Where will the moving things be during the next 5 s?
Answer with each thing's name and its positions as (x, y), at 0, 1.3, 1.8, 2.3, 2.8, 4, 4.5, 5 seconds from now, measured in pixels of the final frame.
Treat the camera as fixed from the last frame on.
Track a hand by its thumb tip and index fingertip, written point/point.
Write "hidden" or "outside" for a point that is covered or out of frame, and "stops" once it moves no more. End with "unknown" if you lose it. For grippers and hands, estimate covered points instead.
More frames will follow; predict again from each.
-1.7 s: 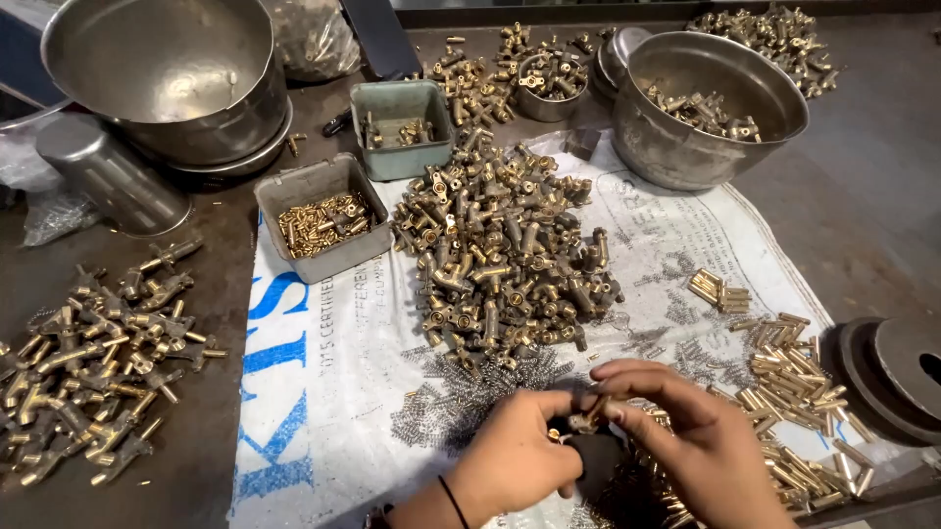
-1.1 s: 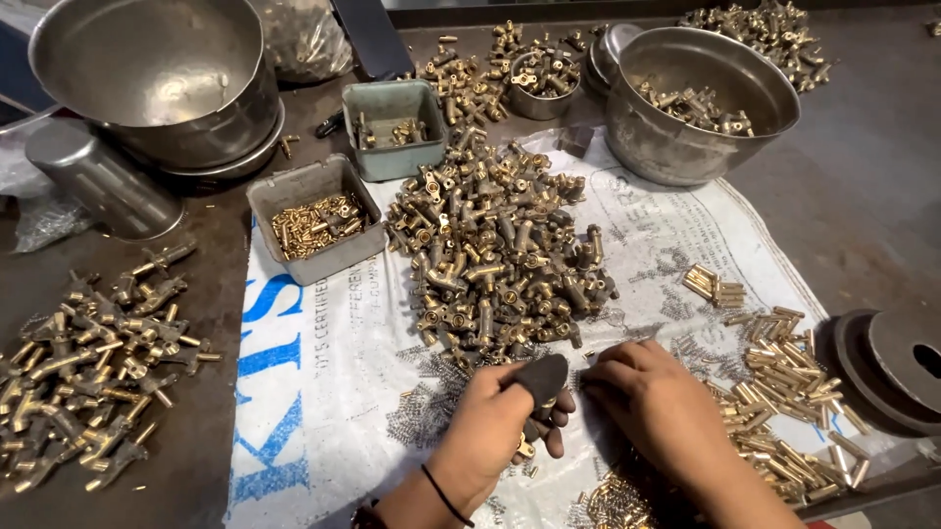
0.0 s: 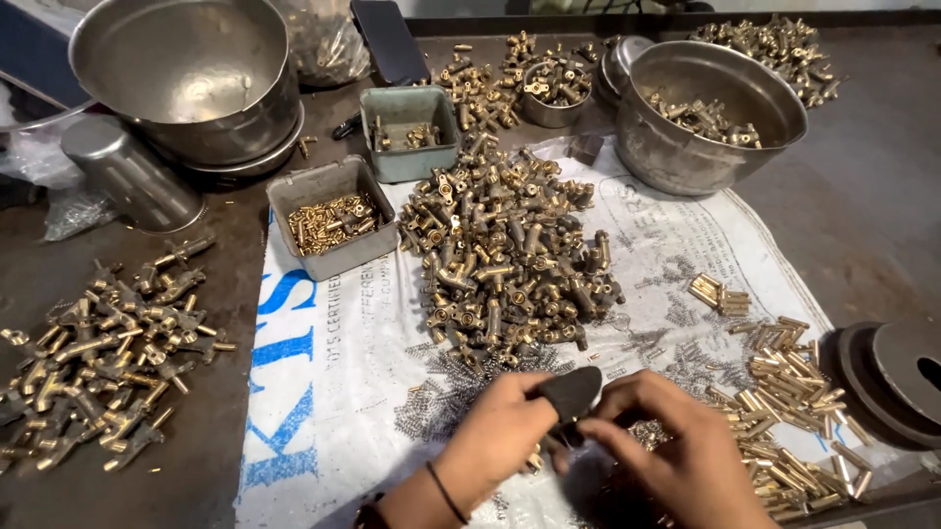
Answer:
brass valve body: hidden hidden (515, 476) (509, 490) (534, 470) (548, 410) (557, 435) (554, 462)
left hand: (563, 403)/(586, 409) (460, 341)/(477, 315) (493, 450)/(524, 462) outside/(533, 497) (546, 505)/(558, 467) (566, 435)/(567, 412) (552, 462)/(572, 427) (559, 433)/(558, 457)
right hand: (594, 436)/(612, 419) (628, 384)/(624, 358) (576, 407)/(579, 371) (545, 498)/(542, 479) (594, 495)/(584, 476) (752, 321)/(755, 314) (611, 420)/(592, 406) (585, 470)/(573, 436)

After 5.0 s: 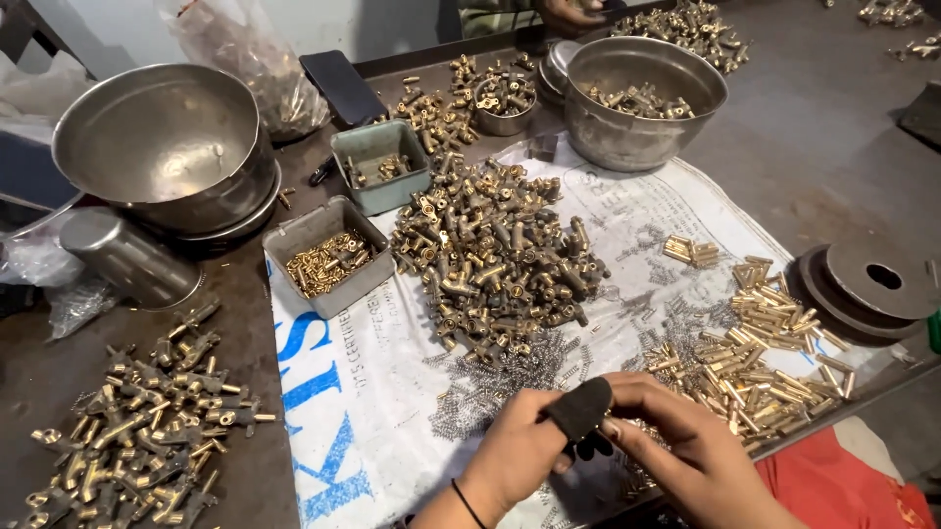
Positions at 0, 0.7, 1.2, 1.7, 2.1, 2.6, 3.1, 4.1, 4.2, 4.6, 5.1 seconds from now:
brass valve body: (585, 438) (546, 394) (553, 405) (533, 381) (550, 410) (550, 400) (537, 386) (548, 402) hidden hidden hidden
brass valve body: hidden hidden hidden hidden hidden hidden hidden hidden hidden (575, 273) (595, 319)
left hand: (583, 410)/(587, 433) (544, 361)/(568, 404) (547, 364)/(562, 407) (536, 350)/(558, 385) (561, 374)/(574, 402) (544, 370)/(567, 394) (526, 357)/(554, 383) (536, 363)/(558, 393) (547, 368)/(559, 388) (532, 378)/(558, 382) (559, 397)/(549, 366)
right hand: (614, 436)/(597, 409) (590, 356)/(571, 339) (572, 393)/(556, 371) (611, 336)/(598, 320) (597, 337)/(602, 326) (614, 321)/(611, 308) (615, 349)/(606, 327) (577, 389)/(579, 379) (618, 322)/(615, 310) (603, 300)/(577, 263) (614, 318)/(611, 299)

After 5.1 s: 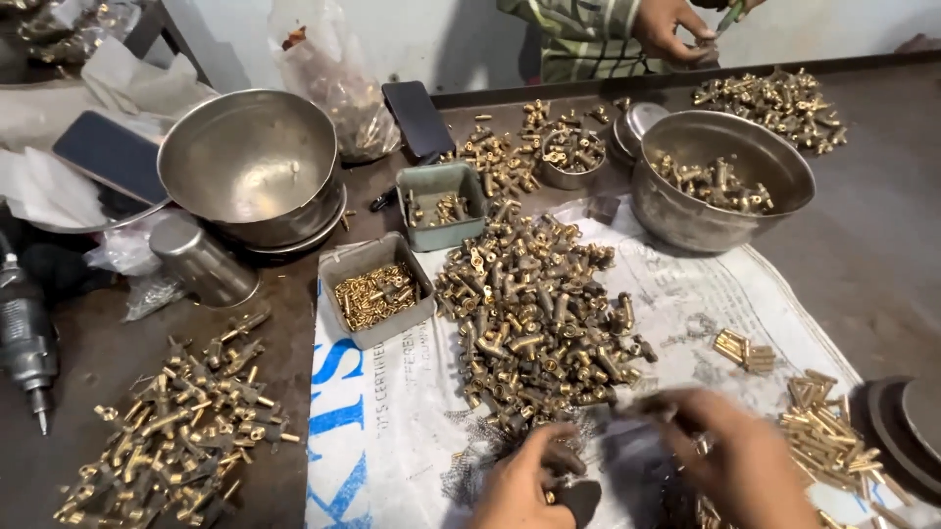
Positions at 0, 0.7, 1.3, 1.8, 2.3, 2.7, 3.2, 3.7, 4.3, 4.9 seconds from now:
brass valve body: (635, 408) (563, 397) (571, 421) (561, 510) (584, 475) (583, 456) (633, 500) (607, 518) (587, 498) (568, 480)
bunch of brass pins: hidden hidden hidden hidden (723, 516) (723, 516) (723, 516) (723, 516) (702, 441) (672, 422)
left hand: (582, 483)/(578, 446) (587, 426)/(602, 388) (589, 442)/(609, 408) outside/(589, 516) (620, 505)/(624, 487) (603, 472)/(609, 458) outside/(640, 503) (621, 498)/(625, 523) (643, 419)/(649, 444) (576, 439)/(594, 491)
right hand: (656, 413)/(657, 391) (618, 441)/(618, 424) (599, 476)/(596, 452) (620, 468)/(628, 452) (730, 356)/(724, 335) (728, 364)/(736, 347) (673, 475)/(662, 465) (702, 520)/(688, 486) (698, 481)/(669, 456) (649, 463)/(641, 440)

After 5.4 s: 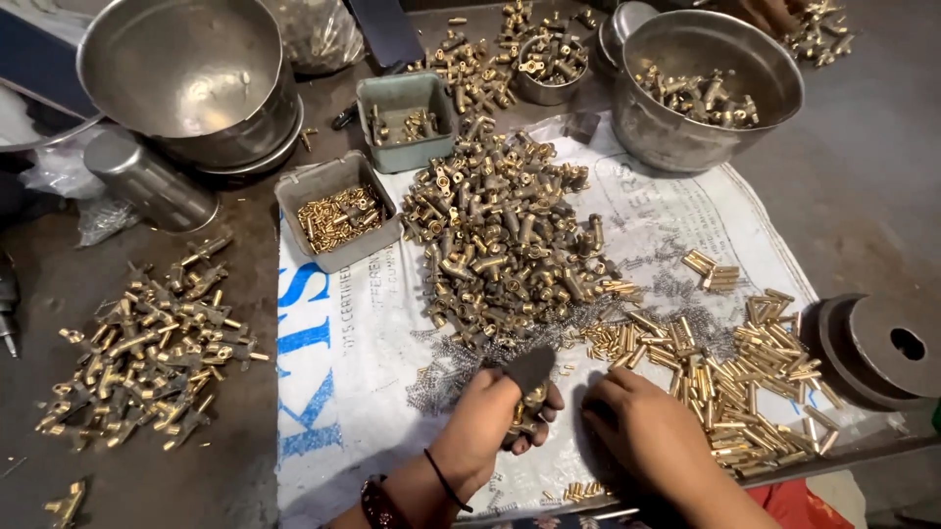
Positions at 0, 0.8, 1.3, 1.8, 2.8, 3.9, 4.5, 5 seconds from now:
brass valve body: (532, 400) (552, 424) hidden hidden hidden hidden hidden hidden
brass valve body: hidden hidden hidden (530, 351) (557, 392) (559, 396) (568, 398) (581, 417)
brass pin: hidden hidden hidden hidden hidden (629, 363) (628, 391) (604, 395)
left hand: (531, 358)/(550, 406) (554, 379)/(566, 412) (551, 378)/(566, 388) (549, 373)/(544, 333) (576, 409)/(583, 395) (580, 418)/(586, 395) (574, 425)/(585, 396) (578, 439)/(596, 404)
right hand: (590, 413)/(596, 396) (581, 423)/(582, 406) (609, 264)/(613, 254) (578, 402)/(563, 382) (685, 369)/(700, 333) (651, 384)/(645, 361) (642, 405)/(643, 390) (632, 392)/(616, 377)

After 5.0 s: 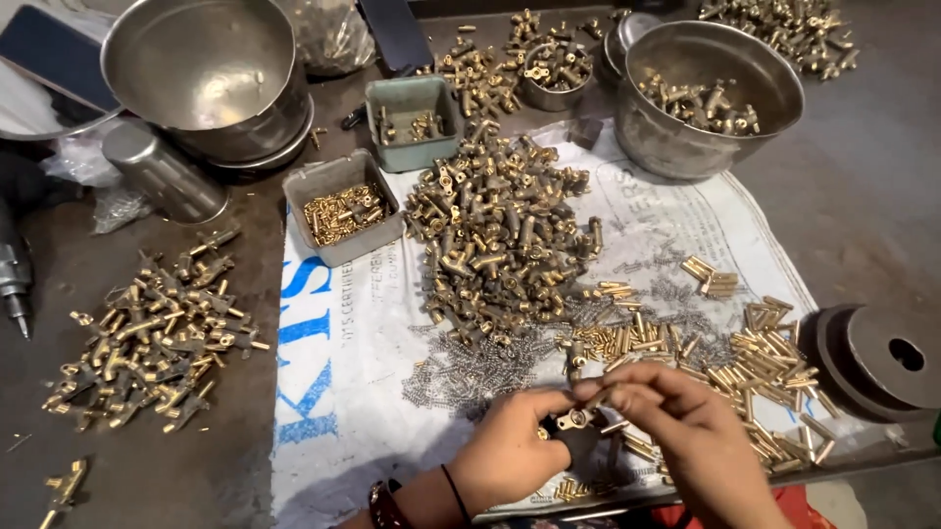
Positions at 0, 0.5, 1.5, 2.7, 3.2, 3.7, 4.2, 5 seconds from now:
brass valve body: (573, 420) (578, 446) (538, 415) hidden hidden hidden hidden hidden
brass valve body: (573, 361) (573, 361) (573, 361) (566, 366) (530, 397) (537, 412) (547, 411) (555, 417)
left hand: (570, 441)/(590, 408) (576, 428)/(582, 447) (535, 369)/(554, 404) (517, 396)/(528, 355) (522, 427)/(549, 397) (543, 438)/(560, 425) (560, 435)/(576, 415) (563, 444)/(572, 427)
right hand: (624, 396)/(609, 381) (592, 446)/(581, 416) (574, 422)/(575, 403) (590, 368)/(583, 350) (567, 389)/(567, 366) (564, 418)/(571, 409) (621, 344)/(631, 328) (586, 395)/(571, 383)

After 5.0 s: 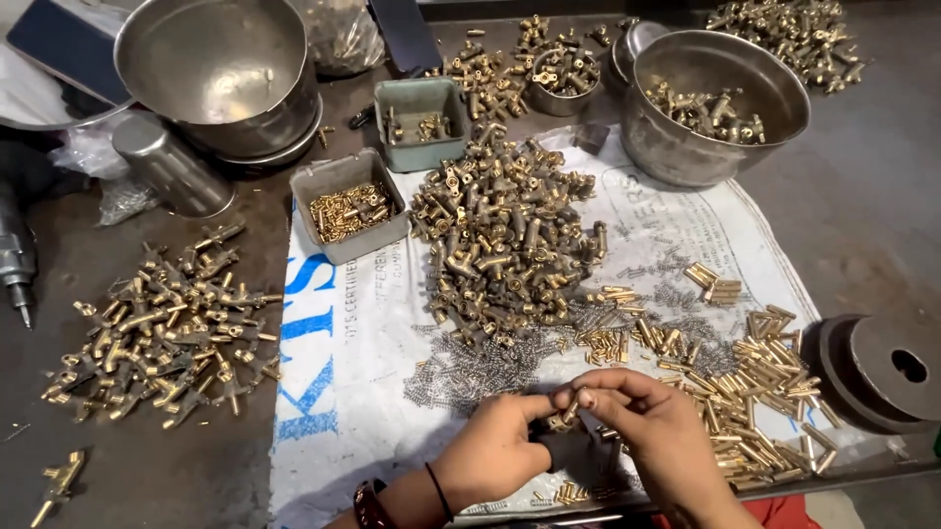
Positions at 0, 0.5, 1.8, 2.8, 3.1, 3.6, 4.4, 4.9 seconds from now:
brass valve body: (562, 422) (535, 421) hidden hidden hidden hidden hidden hidden
brass valve body: hidden hidden (581, 267) (522, 365) (541, 394) (548, 409) (547, 418) (552, 416)
left hand: (568, 448)/(577, 432) (545, 392)/(558, 418) (521, 387)/(546, 411) (544, 394)/(551, 367) (541, 430)/(568, 401) (559, 443)/(564, 425) (571, 439)/(579, 425) (565, 442)/(576, 428)
right hand: (591, 400)/(577, 387) (582, 390)/(580, 373) (586, 271)/(584, 260) (588, 395)/(577, 368) (583, 413)/(580, 391) (575, 427)/(574, 415) (653, 342)/(669, 328) (648, 347)/(663, 331)

